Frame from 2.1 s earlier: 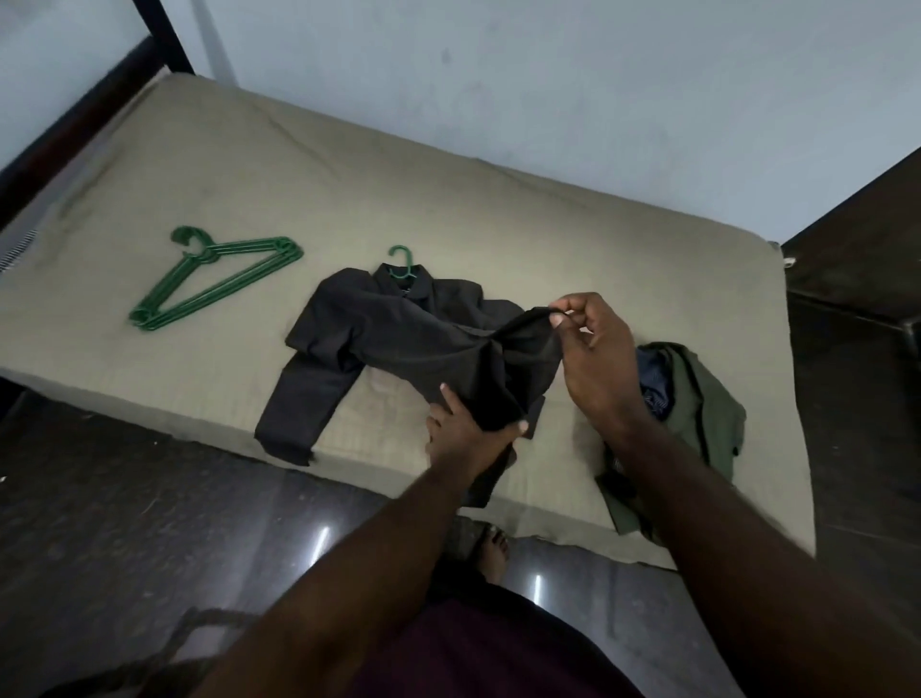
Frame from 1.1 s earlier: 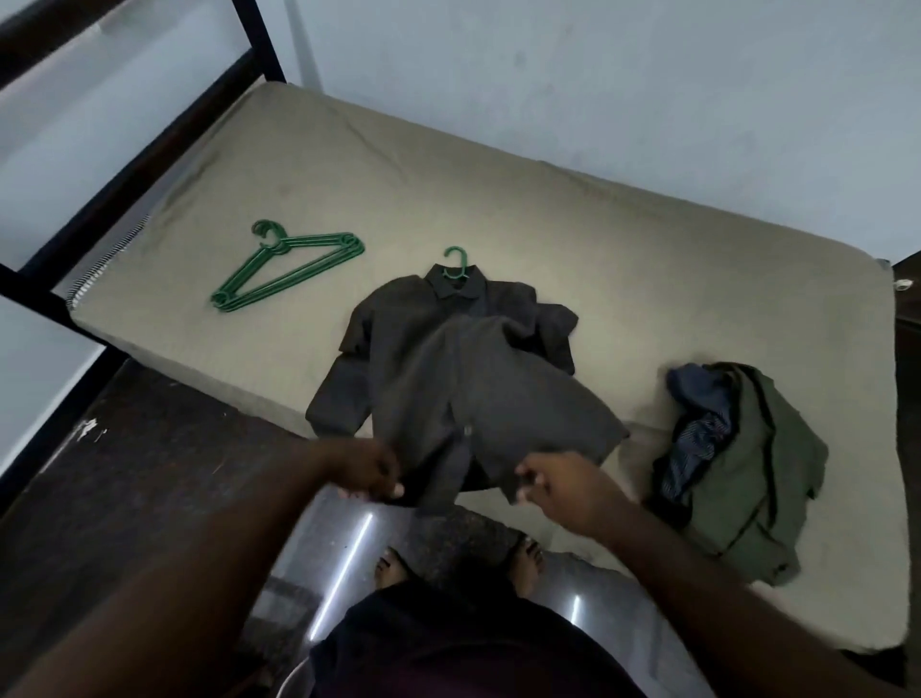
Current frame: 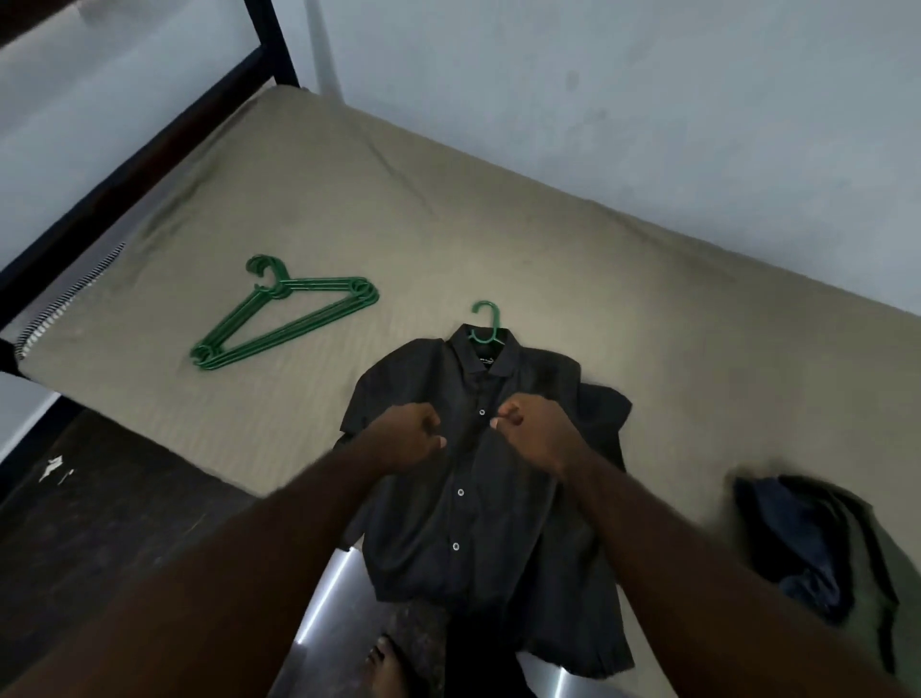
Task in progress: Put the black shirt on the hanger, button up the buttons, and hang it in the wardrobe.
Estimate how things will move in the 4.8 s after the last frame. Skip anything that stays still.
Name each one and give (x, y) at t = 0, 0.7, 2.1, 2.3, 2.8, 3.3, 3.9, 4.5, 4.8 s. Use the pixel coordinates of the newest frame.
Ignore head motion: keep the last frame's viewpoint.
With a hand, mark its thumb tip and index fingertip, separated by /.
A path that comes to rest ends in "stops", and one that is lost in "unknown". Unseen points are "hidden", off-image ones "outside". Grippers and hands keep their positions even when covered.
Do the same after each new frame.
black button-up shirt: (482, 482) (477, 476) (496, 426) hidden hidden hidden hidden hidden hidden
green plastic hanger: (488, 331) (486, 333) outside hidden hidden hidden hidden hidden hidden
left hand: (441, 442)/(433, 427) (457, 362)/(450, 350) outside unknown
right hand: (494, 425)/(503, 424) (496, 354)/(496, 335) unknown

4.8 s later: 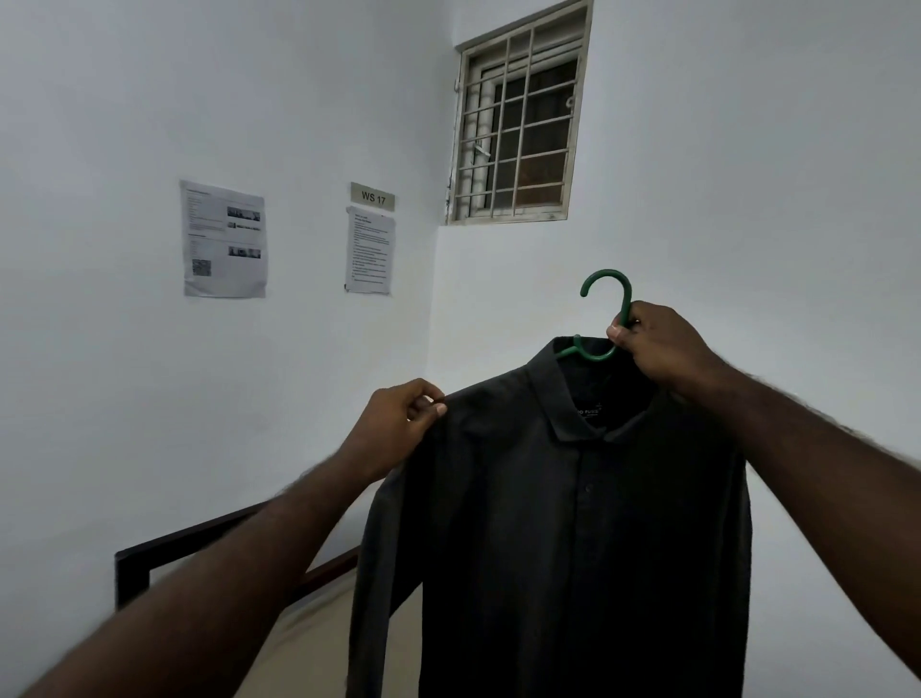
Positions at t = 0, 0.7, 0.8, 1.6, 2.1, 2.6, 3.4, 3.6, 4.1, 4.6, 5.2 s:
black button-up shirt: (568, 540) (552, 542) (539, 539) (524, 515) (525, 530) (523, 536) (525, 529) (534, 533) (530, 524) (535, 548) (505, 568)
green plastic hanger: (602, 340) (576, 352) (577, 347) (527, 324) (531, 341) (527, 351) (559, 346) (557, 350) (556, 338) (553, 351) (531, 377)
left hand: (442, 404)/(443, 407) (405, 415)/(406, 427) (425, 389)/(427, 402) (491, 326)/(460, 346) (491, 343)/(462, 354) (489, 352)/(459, 370) (435, 412)/(415, 404) (384, 423)/(385, 412) (416, 378)/(411, 386) (424, 386)/(425, 384) (402, 416)/(408, 416)
right hand: (610, 326)/(610, 332) (585, 336)/(587, 344) (584, 334)/(586, 342) (668, 408)/(668, 426) (679, 440)/(681, 445) (671, 433)/(677, 455) (605, 387)/(603, 386) (608, 388)/(606, 386) (606, 376)/(597, 372) (606, 387)/(596, 379) (579, 420)/(574, 414)

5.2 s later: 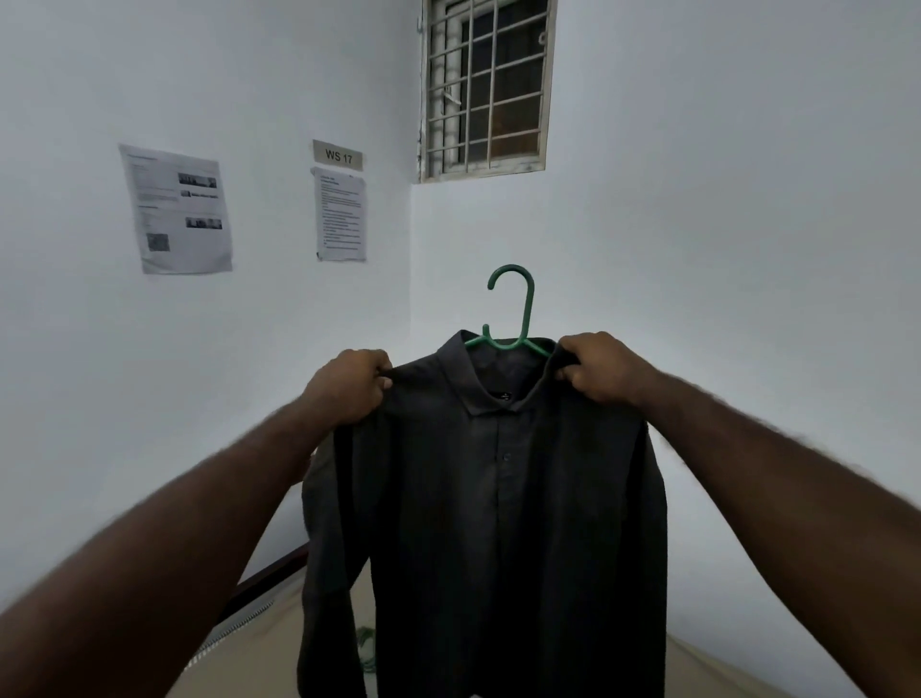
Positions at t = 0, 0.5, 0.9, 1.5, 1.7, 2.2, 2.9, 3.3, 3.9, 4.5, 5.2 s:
black button-up shirt: (497, 525) (487, 514) (469, 531) (510, 612) (512, 623) (454, 690) hidden hidden hidden hidden hidden
green plastic hanger: (512, 334) (481, 344) (453, 329) (509, 397) (495, 437) (401, 497) hidden hidden hidden hidden hidden
left hand: (382, 384)/(388, 383) (471, 364)/(462, 350) (438, 348)/(431, 340) (493, 419)/(487, 409) (485, 484)/(459, 448) (292, 633)/(287, 632) unknown
right hand: (564, 375)/(558, 369) (529, 376)/(529, 365) (622, 418)/(629, 426) (547, 449)/(541, 407) (534, 465)/(532, 462) (472, 510)/(459, 504) unknown

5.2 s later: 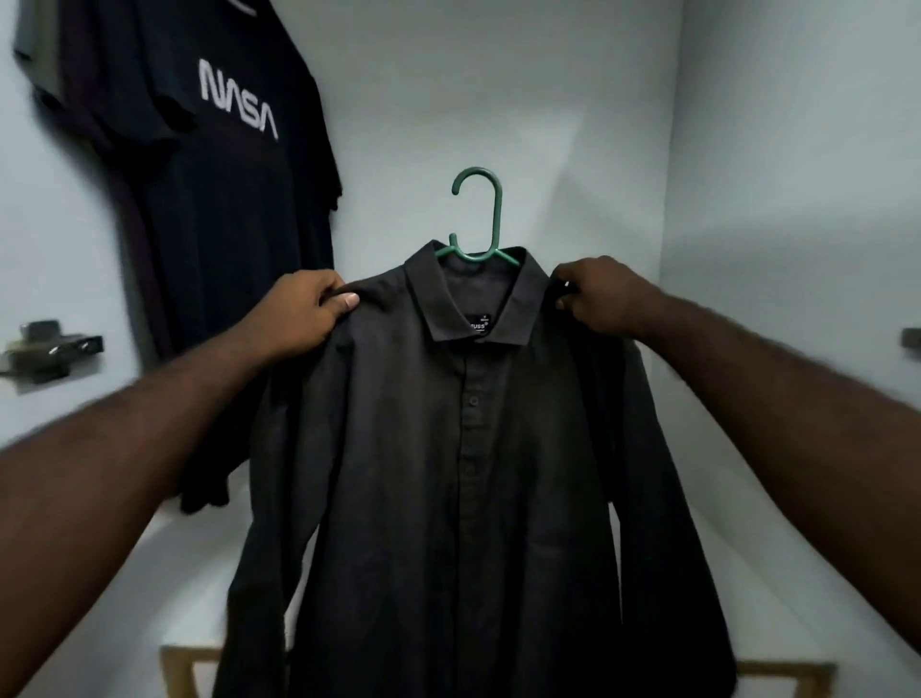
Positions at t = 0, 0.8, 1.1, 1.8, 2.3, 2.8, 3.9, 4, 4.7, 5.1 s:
black button-up shirt: (475, 489) (403, 229) (346, 155) (287, 112) (269, 112) (228, 94) (233, 96) (233, 98) (182, 103) (204, 108)
green plastic hanger: (482, 245) (424, 74) outside outside outside outside stops
left hand: (352, 299)/(341, 313) (341, 74)/(317, 88) outside outside outside outside outside outside outside outside
right hand: (563, 303)/(550, 291) (480, 144)/(476, 134) (409, 36)/(409, 43) (303, 8)/outside (279, 9)/outside outside outside outside outside outside

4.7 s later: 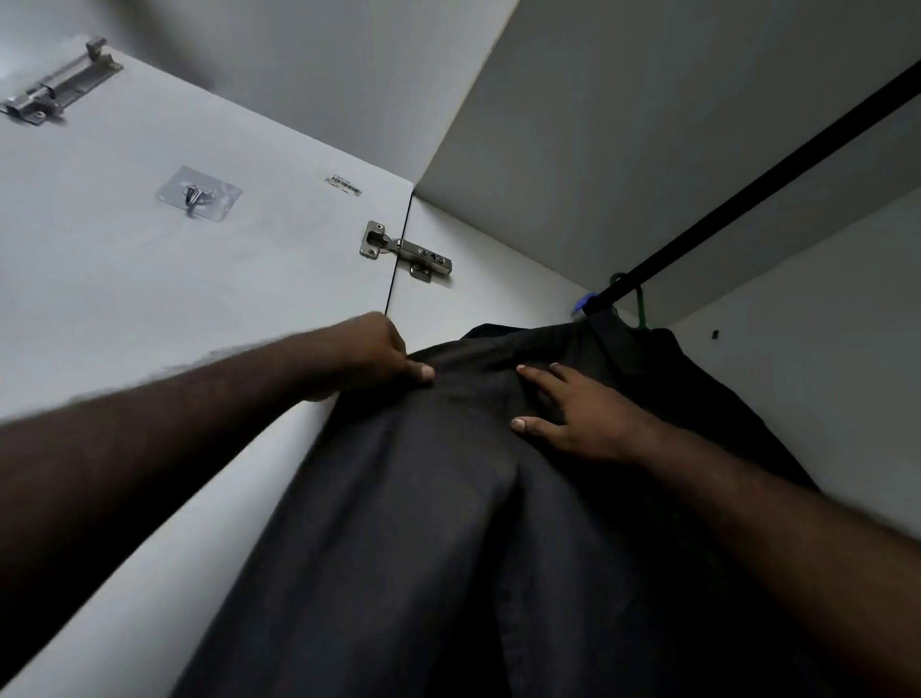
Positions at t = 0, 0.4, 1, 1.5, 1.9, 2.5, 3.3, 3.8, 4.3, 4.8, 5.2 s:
black button-up shirt: (547, 525) (566, 530) (716, 576) (735, 626) (730, 628) (712, 694) outside outside (730, 658) (651, 574) (637, 551)
left hand: (438, 366)/(397, 375) (474, 312)/(459, 340) (701, 634)/(684, 548) (548, 555)/(552, 497) (559, 536)/(554, 513) (455, 507)/(483, 511) outside outside (549, 595)/(531, 535) (518, 464)/(470, 494) (495, 424)/(464, 458)
right hand: (512, 420)/(518, 361) (499, 438)/(502, 347) (556, 349)/(544, 403) (626, 447)/(636, 468) (627, 416)/(625, 445) (628, 554)/(631, 572) outside outside outside (552, 394)/(554, 399) (566, 394)/(585, 426)

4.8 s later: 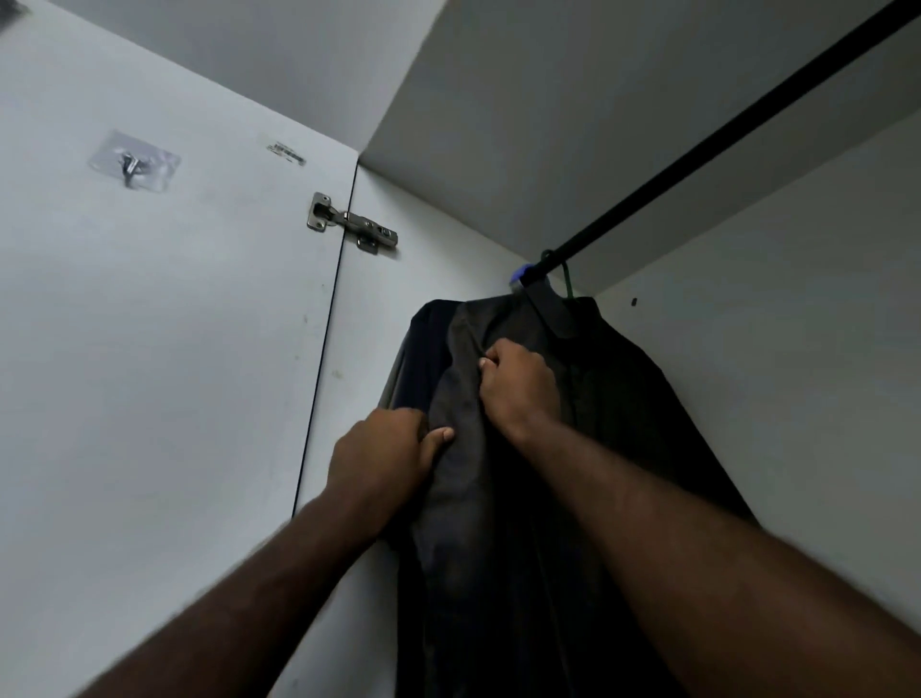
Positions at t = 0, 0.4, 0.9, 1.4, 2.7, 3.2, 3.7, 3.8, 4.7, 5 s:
black button-up shirt: (554, 496) (544, 480) (550, 483) (538, 456) (554, 429) (558, 488) (530, 492) (527, 486) (510, 541) (507, 550)
left hand: (453, 417)/(413, 443) (433, 385)/(407, 414) (652, 399)/(652, 386) (686, 461)/(690, 443) (704, 437)/(704, 413) (706, 458)/(681, 490) (629, 454)/(641, 468) (620, 451)/(630, 464) (621, 599)/(620, 604) (617, 622)/(614, 618)
right hand: (484, 359)/(486, 362) (496, 358)/(511, 385) (670, 405)/(677, 415) (706, 478)/(735, 511) (815, 414)/(837, 419) (706, 509)/(719, 491) (738, 544)/(734, 561) (715, 575)/(711, 596) outside outside

